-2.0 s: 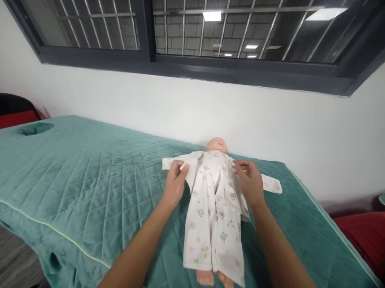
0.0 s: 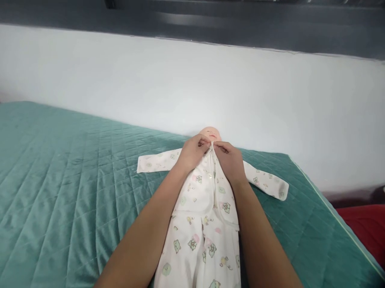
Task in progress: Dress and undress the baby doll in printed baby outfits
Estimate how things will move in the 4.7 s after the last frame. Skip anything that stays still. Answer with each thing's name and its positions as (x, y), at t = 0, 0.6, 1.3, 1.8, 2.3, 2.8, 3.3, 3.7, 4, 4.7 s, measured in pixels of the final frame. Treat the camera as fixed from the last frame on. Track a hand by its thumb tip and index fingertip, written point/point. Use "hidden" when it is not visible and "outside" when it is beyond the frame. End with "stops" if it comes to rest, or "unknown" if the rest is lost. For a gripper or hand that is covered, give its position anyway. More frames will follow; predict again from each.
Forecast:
left hand: (209, 144)/(212, 143) (210, 146)/(209, 139) (205, 148)/(208, 145) (205, 148)/(215, 146) (205, 146)/(214, 148) (207, 148)/(213, 148) (207, 150)/(212, 148) (208, 159)/(209, 160) stops
right hand: (215, 146)/(211, 144) (211, 149)/(211, 148) (213, 151)/(212, 149) (217, 149)/(214, 154) (214, 150)/(208, 155) (215, 152)/(208, 152) (218, 163)/(213, 155) (212, 169)/(216, 167) (213, 164)/(216, 164) (212, 163)/(212, 162)

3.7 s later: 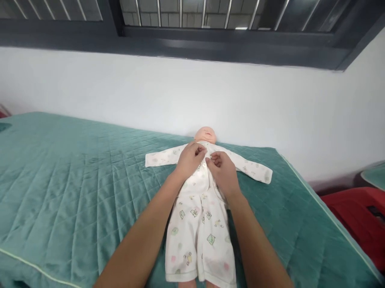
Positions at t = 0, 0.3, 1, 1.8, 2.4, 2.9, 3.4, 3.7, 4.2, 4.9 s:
left hand: (203, 150)/(205, 152) (204, 152)/(205, 153) (204, 151)/(205, 153) (203, 152)/(205, 150) (199, 159)/(201, 160) (206, 166)/(206, 167) (206, 166)/(205, 168) (208, 165)/(207, 168) (207, 165)/(205, 165) (206, 168)/(205, 164)
right hand: (207, 158)/(210, 156) (208, 154)/(210, 155) (207, 153)/(207, 153) (203, 157)/(205, 152) (202, 164)/(210, 160) (210, 170)/(213, 173) (214, 165)/(214, 169) (213, 164)/(213, 166) (206, 168)/(206, 166) (204, 173)/(207, 168)

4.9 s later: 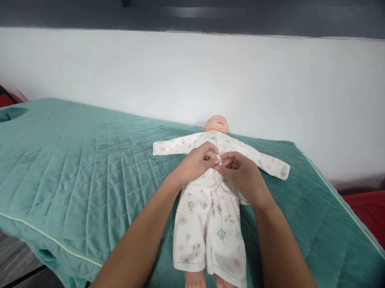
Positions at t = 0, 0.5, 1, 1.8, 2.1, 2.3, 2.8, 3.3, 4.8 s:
left hand: (219, 160)/(218, 156) (219, 156)/(218, 157) (222, 159)/(223, 153) (219, 160)/(218, 154) (214, 163)/(217, 155) (212, 162)/(217, 156) (211, 161)/(217, 157) (216, 156)/(216, 154) (210, 152)/(218, 151)
right hand: (216, 165)/(219, 160) (216, 164)/(216, 160) (217, 166)/(215, 163) (216, 165)/(219, 159) (216, 166)/(220, 160) (219, 163)/(220, 161) (222, 160)/(222, 163) (220, 159)/(220, 163) (224, 155)/(218, 150)

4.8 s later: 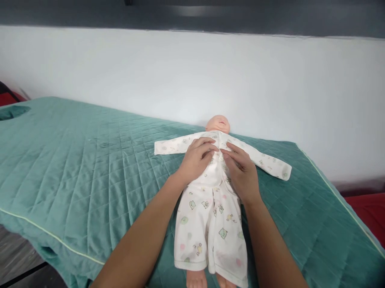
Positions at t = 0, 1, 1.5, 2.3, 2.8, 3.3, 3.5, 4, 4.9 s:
left hand: (211, 151)/(220, 151) (215, 146)/(223, 136) (221, 140)/(223, 134) (220, 140)/(223, 134) (216, 143)/(220, 135) (197, 177)/(199, 161) (187, 191)/(193, 175) (187, 186)/(187, 188) (181, 183)/(180, 187)
right hand: (226, 155)/(220, 150) (220, 157)/(222, 141) (219, 157)/(221, 141) (227, 135)/(218, 133) (228, 147)/(226, 138) (227, 202)/(233, 175) (236, 209)/(239, 188) (239, 193)/(238, 192) (236, 192)/(230, 189)

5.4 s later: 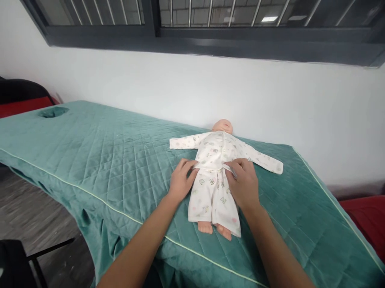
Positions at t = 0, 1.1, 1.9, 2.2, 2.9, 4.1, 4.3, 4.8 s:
left hand: (196, 168)/(197, 163) (192, 220)/(195, 214) (206, 235)/(214, 222) (215, 222)/(220, 217) (215, 230)/(220, 226) (200, 234)/(210, 230) (194, 222)/(198, 212) (178, 151)/(176, 142)
right hand: (229, 168)/(224, 164) (215, 220)/(207, 217) (243, 241)/(241, 226) (230, 233)/(234, 224) (240, 243)/(242, 243) (237, 253)/(239, 240) (242, 253)/(240, 240) (262, 200)/(268, 187)

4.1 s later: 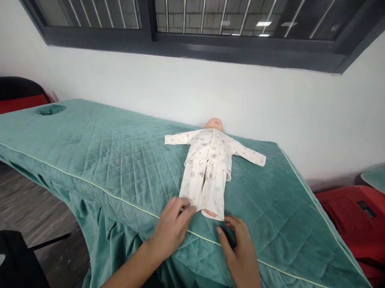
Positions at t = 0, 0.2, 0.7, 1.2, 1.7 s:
left hand: (189, 213)/(197, 208) (184, 203)/(187, 194) (172, 146)/(171, 138) (165, 140)/(169, 135) (162, 143)/(166, 138)
right hand: (220, 228)/(222, 218) (224, 228)/(223, 218) (244, 186)/(251, 176) (250, 162)/(259, 158) (258, 159)/(267, 155)

